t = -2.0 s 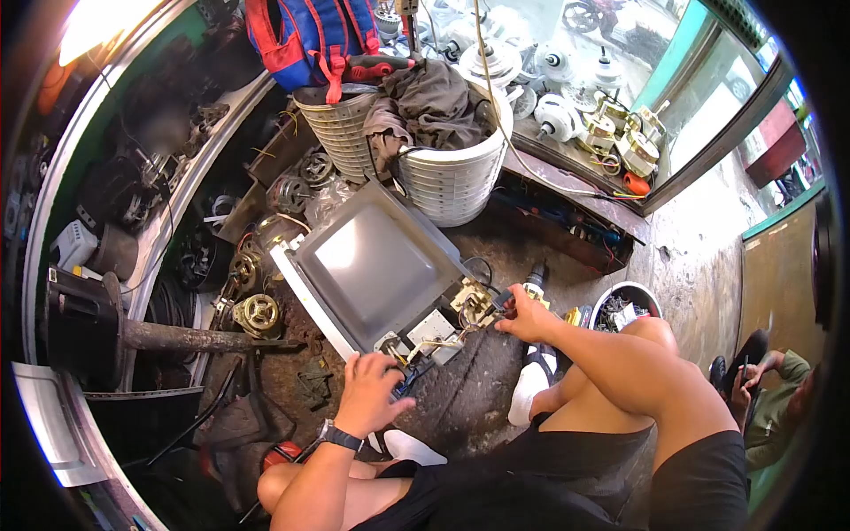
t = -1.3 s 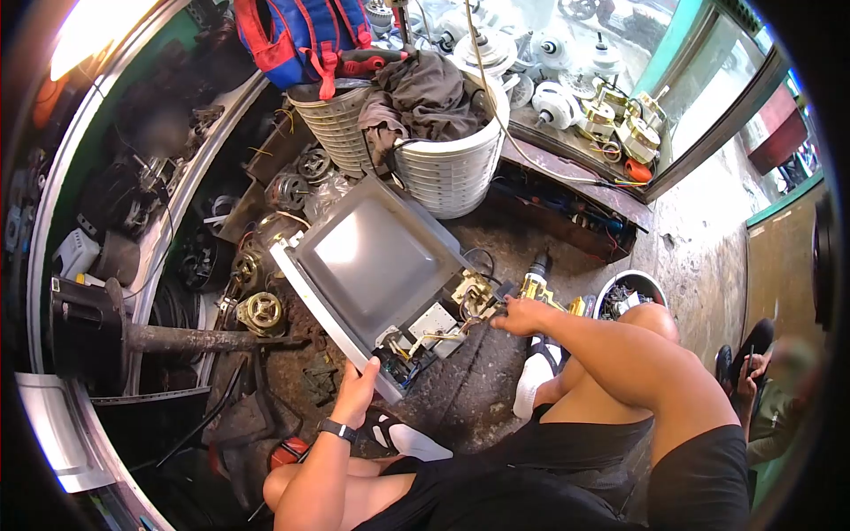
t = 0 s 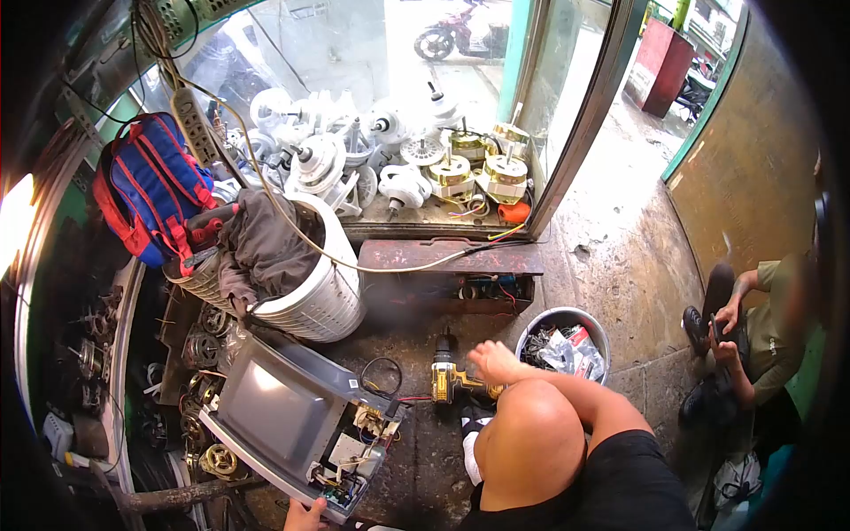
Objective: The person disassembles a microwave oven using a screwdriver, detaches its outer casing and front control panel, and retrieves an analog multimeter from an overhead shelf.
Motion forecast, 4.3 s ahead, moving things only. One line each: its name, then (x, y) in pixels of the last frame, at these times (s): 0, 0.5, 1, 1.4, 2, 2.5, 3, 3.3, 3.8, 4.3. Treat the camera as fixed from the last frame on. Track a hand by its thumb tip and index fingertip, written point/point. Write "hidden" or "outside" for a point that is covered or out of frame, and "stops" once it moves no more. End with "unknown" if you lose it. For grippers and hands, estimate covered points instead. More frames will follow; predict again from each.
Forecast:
rusty red metal toolbox: (452, 273) (452, 273) (452, 273) (452, 273) (450, 274) (454, 291) (450, 289) stops
long screwdriver with black and blue handle: hidden hidden hidden hidden hidden hidden (481, 297) (481, 297) (481, 297) (474, 277)
right hand: (478, 373)/(471, 357) (496, 308)/(487, 290) (497, 292)/(486, 276) (501, 288)/(510, 277) (498, 293)/(511, 281) (498, 336)/(499, 330) (529, 271)/(535, 263) (531, 247)/(537, 242) (480, 284)/(479, 266) (510, 291)/(515, 277)

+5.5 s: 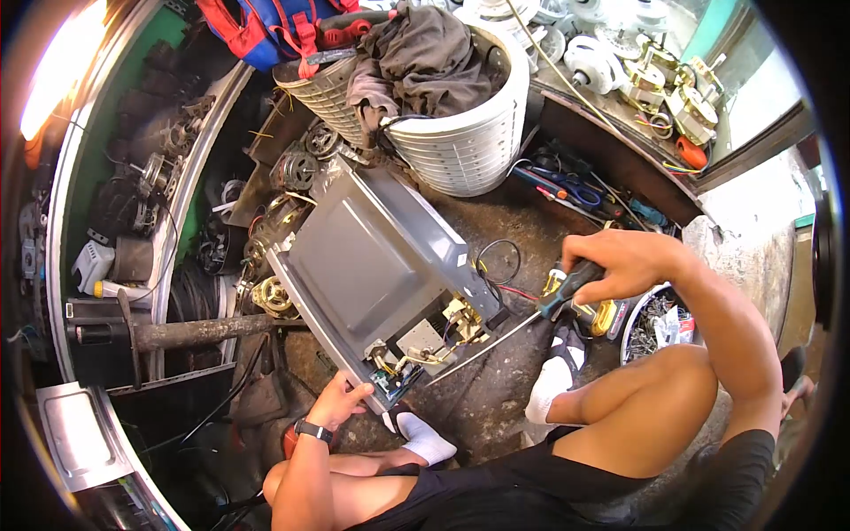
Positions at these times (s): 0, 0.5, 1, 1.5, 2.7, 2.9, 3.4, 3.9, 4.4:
long screwdriver with black and blue handle: (529, 320) (435, 346) (427, 349) (427, 351) (421, 359) (419, 360) (426, 367) (438, 364) (439, 355)
left hand: (369, 385)/(364, 375) (368, 388)/(362, 378) (368, 387)/(362, 378) (367, 387)/(361, 378) (368, 387)/(361, 378) (367, 388)/(362, 378) (379, 402)/(379, 380) (383, 408)/(386, 387) (381, 406)/(384, 386)
right hand: (582, 300)/(577, 270) (465, 332)/(459, 310) (461, 337)/(455, 316) (462, 339)/(453, 317) (455, 350)/(454, 329) (454, 354)/(451, 332) (456, 369)/(458, 344) (476, 363)/(469, 338) (473, 343)/(465, 319)

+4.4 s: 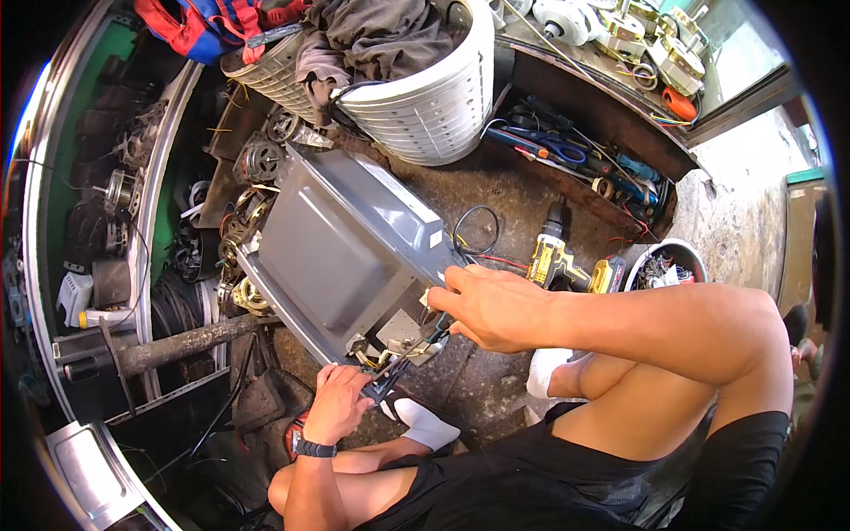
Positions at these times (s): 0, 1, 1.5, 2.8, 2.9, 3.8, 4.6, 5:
gray microwave oven: (349, 262) (353, 260) (355, 262) (334, 274) (328, 277) (335, 273) (331, 274) (327, 276)
long screwdriver with black and blue handle: (422, 345) (425, 342) (416, 352) (412, 357) (414, 353) (406, 355) (402, 359) (423, 348)
left hand: (371, 401)/(372, 380) (369, 400)/(371, 382) (369, 398)/(371, 382) (365, 404)/(371, 385) (365, 402)/(366, 378) (376, 382)/(329, 372) (370, 383)/(370, 383) (367, 383)/(369, 380)
right hand: (458, 329)/(447, 303) (458, 326)/(447, 300) (440, 336)/(455, 319) (450, 354)/(438, 328) (440, 350)/(439, 321) (438, 358)/(439, 334) (424, 355)/(425, 299) (457, 338)/(472, 294)

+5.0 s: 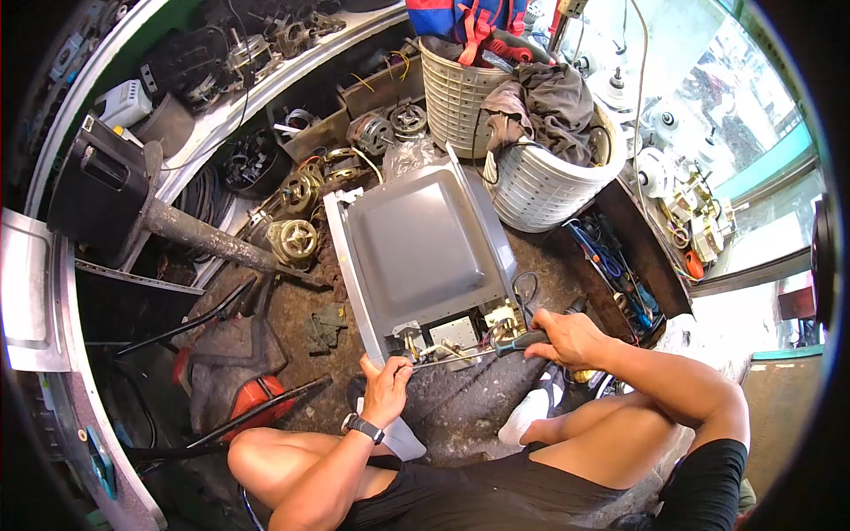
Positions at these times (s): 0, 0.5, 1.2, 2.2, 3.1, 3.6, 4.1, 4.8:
long screwdriver with black and blue handle: (489, 350) (486, 350) (495, 340) (502, 344) (506, 345) (507, 348) (499, 345) (509, 343)
left hand: (409, 366)/(407, 365) (409, 372)/(405, 364) (414, 378)/(367, 338) (402, 374)/(367, 337) (411, 367)/(405, 367) stops
right hand: (527, 349)/(543, 323) (526, 342)/(538, 320) (526, 334)/(522, 319) (531, 355)/(522, 337) (534, 338)/(537, 314) (540, 347)/(548, 326) (537, 345)/(540, 320) (535, 339)/(532, 309)

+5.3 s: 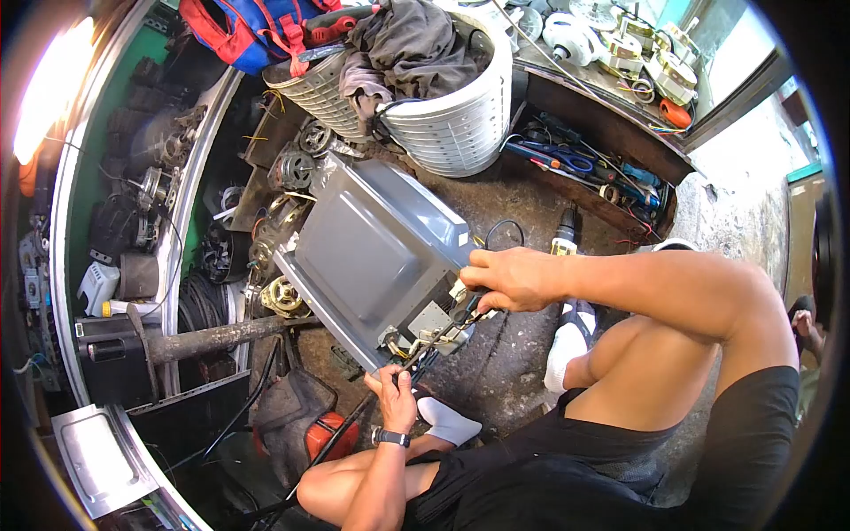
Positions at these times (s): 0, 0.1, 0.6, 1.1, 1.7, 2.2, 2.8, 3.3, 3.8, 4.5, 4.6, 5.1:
long screwdriver with black and blue handle: (453, 325) (448, 321) (451, 324) (450, 327) (447, 326) (448, 329) (450, 325) (451, 328) (452, 330) (469, 308) (472, 305) (484, 288)
right hand: (481, 311)/(469, 285) (474, 304)/(463, 280) (478, 307)/(472, 283) (486, 316)/(477, 293) (483, 312)/(471, 281) (485, 314)/(471, 291) (492, 309)/(472, 286) (492, 309)/(463, 290) (488, 320)/(465, 305) (459, 316)/(450, 310) (456, 317)/(448, 310) (443, 330)/(441, 326)

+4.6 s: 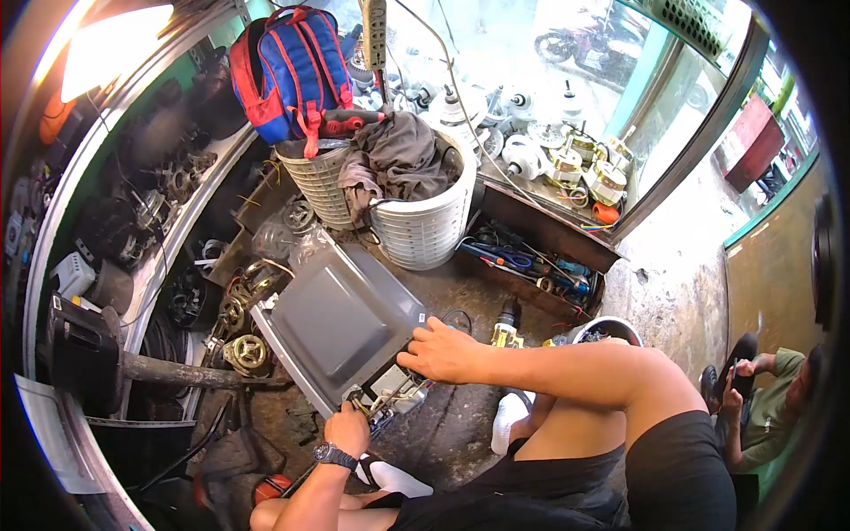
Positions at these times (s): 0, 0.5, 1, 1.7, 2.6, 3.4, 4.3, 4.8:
right hand: (420, 367)/(414, 362) (409, 377)/(407, 374) (404, 387)/(411, 380) (398, 389)/(403, 384) (395, 394)/(398, 391) (385, 399)/(391, 394) (376, 409)/(375, 405) (373, 412)/(369, 408)

